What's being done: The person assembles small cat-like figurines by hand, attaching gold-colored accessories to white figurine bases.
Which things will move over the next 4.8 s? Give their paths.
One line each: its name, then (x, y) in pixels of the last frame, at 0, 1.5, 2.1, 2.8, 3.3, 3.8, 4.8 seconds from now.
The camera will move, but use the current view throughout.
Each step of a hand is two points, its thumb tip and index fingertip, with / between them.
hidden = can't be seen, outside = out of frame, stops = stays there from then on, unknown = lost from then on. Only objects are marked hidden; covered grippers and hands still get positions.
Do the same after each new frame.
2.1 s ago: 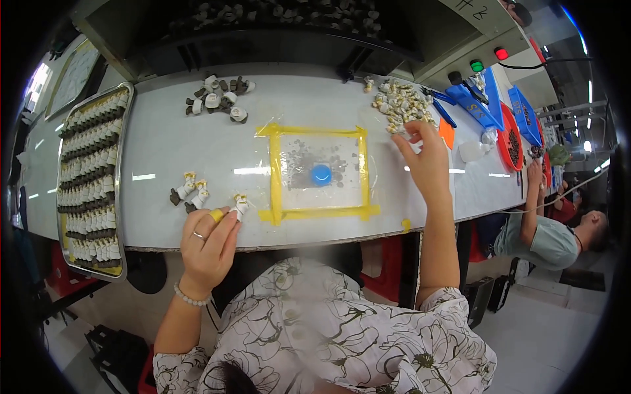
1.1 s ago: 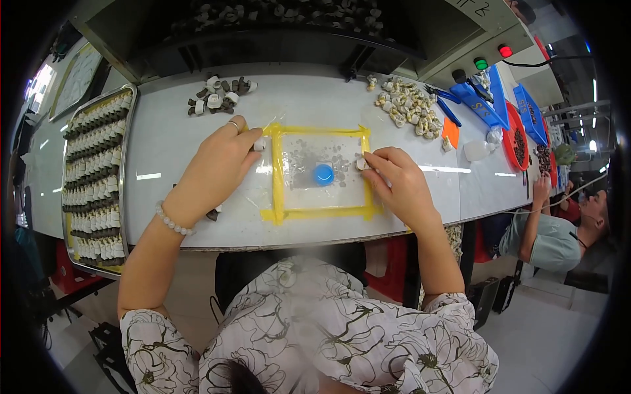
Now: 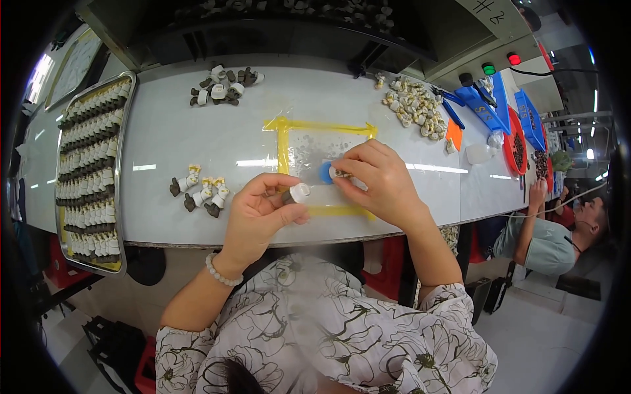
assembled cat figurine: (218, 199) (218, 199) (218, 199) (210, 190) stops
white and brown figurine body: (297, 193) (309, 200) (306, 207) (228, 202) (229, 201) (227, 201) (219, 202)
white and gold cat head piece: (337, 172) (322, 197) (322, 204) (232, 189) (233, 188) (230, 189) (228, 191)
left hand: (299, 209)/(296, 182) (300, 207)/(304, 190) (290, 229)/(284, 200) (205, 207)/(204, 185) (195, 206)/(197, 179) (202, 203)/(200, 179) (224, 221)/(204, 186)
right hand: (344, 178)/(341, 166) (323, 206)/(320, 188) (325, 214)/(321, 196) (255, 208)/(243, 200) (254, 208)/(244, 201) (251, 213)/(241, 205) (247, 214)/(238, 204)

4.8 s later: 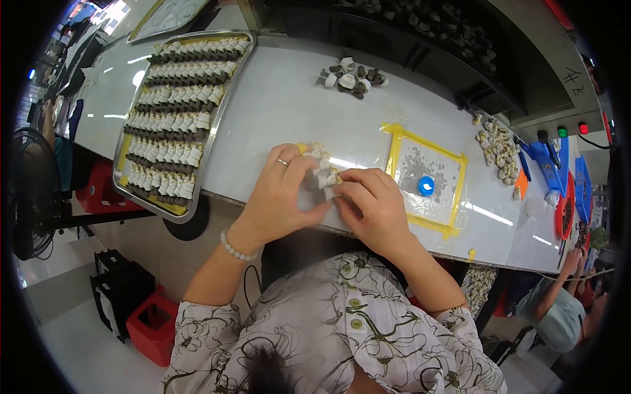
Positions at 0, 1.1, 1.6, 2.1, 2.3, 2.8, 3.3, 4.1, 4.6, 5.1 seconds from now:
assembled cat figurine: (317, 169) (116, 171) hidden hidden hidden hidden hidden hidden hidden hidden
white and brown figurine body: (323, 184) (123, 175) (128, 171) hidden hidden hidden hidden hidden hidden hidden
white and gold cat head piece: (335, 176) (125, 166) (131, 162) hidden hidden hidden hidden hidden hidden hidden
white and brown figurine body: hidden hidden hidden hidden hidden hidden hidden (324, 80) (334, 144) (375, 188)
white and gold cat head piece: hidden hidden hidden hidden hidden hidden hidden hidden (499, 170) (454, 198)
left hand: (319, 203)/(318, 164) (127, 179)/(111, 174) (130, 177)/(120, 170) (122, 169)/(120, 167) (116, 167)/(115, 164) (127, 147)/(123, 142) (134, 144)/(134, 141) (306, 102)/(321, 81) (331, 135)/(336, 138) (366, 167)/(382, 188)
right hand: (344, 203)/(342, 192) (357, 201)/(354, 183) unknown

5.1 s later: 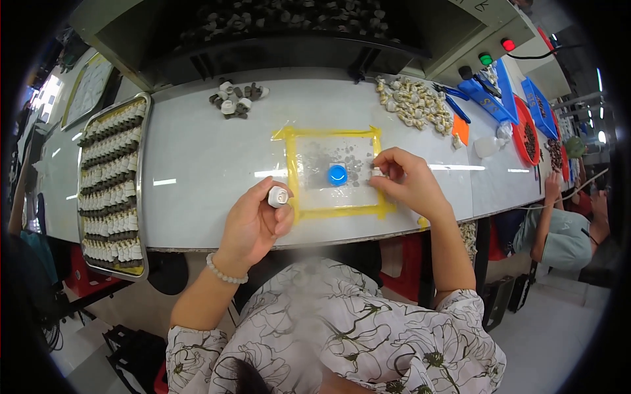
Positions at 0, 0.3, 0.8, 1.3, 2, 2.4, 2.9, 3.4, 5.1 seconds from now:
white and brown figurine body: (278, 196) (277, 204) (300, 195) (305, 197) (313, 199) (314, 201) (314, 208) (301, 191) (128, 200)
white and gold cat head piece: (379, 172) (376, 164) (380, 161) (344, 175) (340, 184) (325, 198) (325, 206) (318, 188) (133, 186)
left hand: (262, 180)/(284, 194) (264, 181)/(281, 195) (286, 195)/(294, 183) (295, 204)/(300, 184) (304, 207)/(306, 190) (303, 208)/(308, 193) (303, 212)/(309, 199) (283, 188)/(299, 185) (142, 214)/(130, 199)
right hand: (378, 181)/(379, 167) (380, 174)/(377, 161) (383, 169)/(383, 158) (353, 180)/(346, 169) (345, 192)/(340, 174) (332, 206)/(324, 187) (329, 213)/(321, 196) (319, 201)/(312, 175) (461, 144)/(462, 134)

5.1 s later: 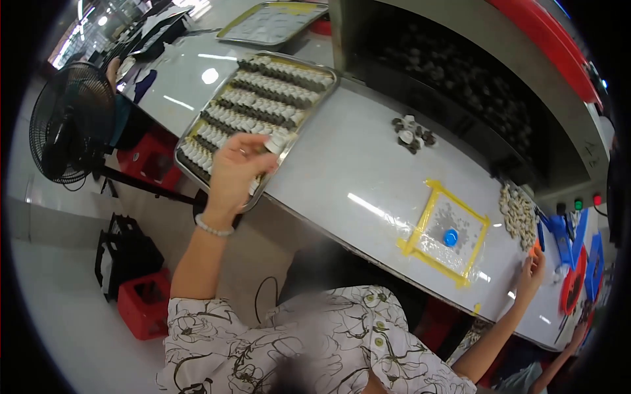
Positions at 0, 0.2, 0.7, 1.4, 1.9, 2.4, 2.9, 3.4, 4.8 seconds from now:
white and brown figurine body: (272, 145) (179, 130) (186, 137) hidden hidden hidden hidden hidden hidden
white and gold cat head piece: (285, 137) (187, 123) hidden hidden hidden hidden hidden hidden hidden
white and gold cat head piece: (532, 253) (517, 245) (501, 251) (490, 252) (491, 258) (472, 249) (472, 248) (451, 232) (436, 248)
white and brown figurine body: hidden hidden hidden hidden hidden (431, 163) (411, 227) (423, 233) (426, 246)
bunch of white and brown figurine bodies: (413, 134) (413, 134) (413, 134) (413, 134) (414, 146) stops
left hand: (278, 164)/(274, 145) (183, 137)/(180, 127) (183, 146)/(186, 130) (359, 148)/(360, 112) (404, 171)/(409, 149) (426, 168)/(431, 158) (406, 233)/(417, 218) (412, 241)/(424, 226) (416, 246)/(424, 237)
right hand: (528, 258)/(532, 250) (522, 248)/(523, 240) (503, 252)/(505, 245) (487, 255)/(491, 248) (484, 265)/(493, 251) (465, 257)/(472, 243) (468, 256)/(471, 245) (449, 242)/(452, 229) (432, 257)/(435, 240)

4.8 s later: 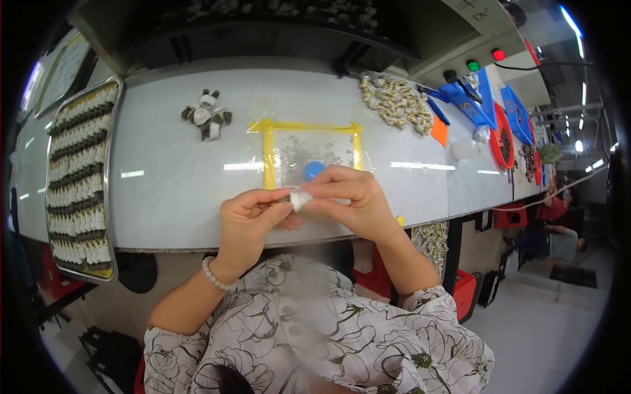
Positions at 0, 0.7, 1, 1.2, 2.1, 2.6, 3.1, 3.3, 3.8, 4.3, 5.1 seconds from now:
white and gold cat head piece: (307, 198) (207, 184) stops
white and brown figurine body: (295, 201) (198, 200) stops
white and gold cat head piece: hidden (419, 131) (363, 169) (354, 174) (320, 171) (323, 180) (309, 198) (306, 198) (184, 166) (192, 178) (192, 178)
white and brown figurine body: (212, 131) (212, 131) (214, 132) (211, 139) (287, 192) (294, 194) (297, 200) (294, 200) (174, 175) (186, 195) (186, 195)
white and gold cat head piece: hidden hidden hidden hidden hidden hidden hidden hidden (402, 123) (375, 139) (368, 152)
white and brown figurine body: hidden hidden hidden hidden (202, 115) (202, 115) (202, 115) (202, 115) (202, 115) (202, 115) (211, 158)
left hand: (284, 207)/(289, 191) (206, 185)/(194, 163) (215, 145)/(213, 123) (210, 150)/(211, 130) (282, 199)/(288, 178) (286, 202)/(289, 185) (286, 207)/(291, 190) (284, 206)/(290, 190) (175, 187)/(171, 172) (184, 184)/(179, 171) (216, 172)/(218, 152)
right hand: (309, 209)/(301, 189) (415, 135)/(423, 125) (357, 172)/(367, 156) (352, 185)/(359, 163) (326, 178)/(322, 165) (328, 190)/(325, 172) (313, 207)/(308, 188) (310, 208)/(304, 190) (393, 124)/(396, 114) (386, 149)/(383, 134) (364, 163)/(369, 146)

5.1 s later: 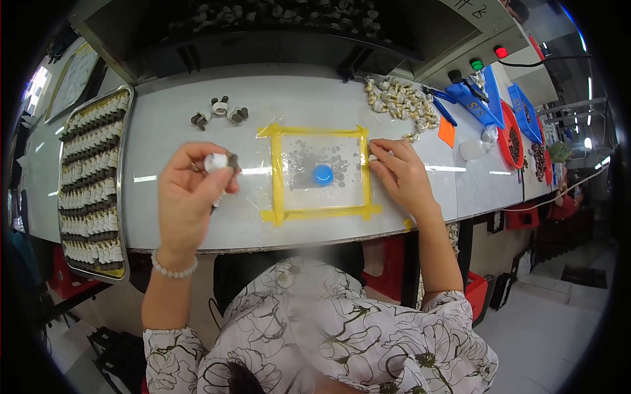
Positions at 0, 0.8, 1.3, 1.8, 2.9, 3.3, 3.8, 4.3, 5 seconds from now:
white and gold cat head piece: (217, 188) (217, 188) (217, 188) (217, 188) (217, 188) (217, 188) (217, 188) (213, 187) (55, 179)
white and brown figurine body: (208, 204) (208, 204) (208, 204) (208, 204) (208, 204) (208, 204) (208, 204) (205, 202) (52, 190)
white and gold cat head piece: (375, 155) (364, 177) (329, 175) (332, 173) (319, 210) (183, 177) (195, 180) (195, 173) hidden
white and brown figurine body: (220, 164) (297, 200) (302, 199) (303, 198) (305, 212) (176, 188) (190, 194) hidden hidden
left hand: (225, 177)/(226, 158) (293, 208)/(296, 185) (295, 209)/(295, 189) (295, 209)/(297, 189) (292, 218)/(294, 199) (179, 193)/(172, 181) (216, 209)/(193, 188) (218, 201)/(199, 182) (59, 180)/(50, 181)
right hand: (371, 166)/(376, 148) (370, 183)/(366, 171) (335, 183)/(329, 170) (337, 183)/(333, 166) (335, 207)/(329, 194) (395, 177)/(392, 171) stops

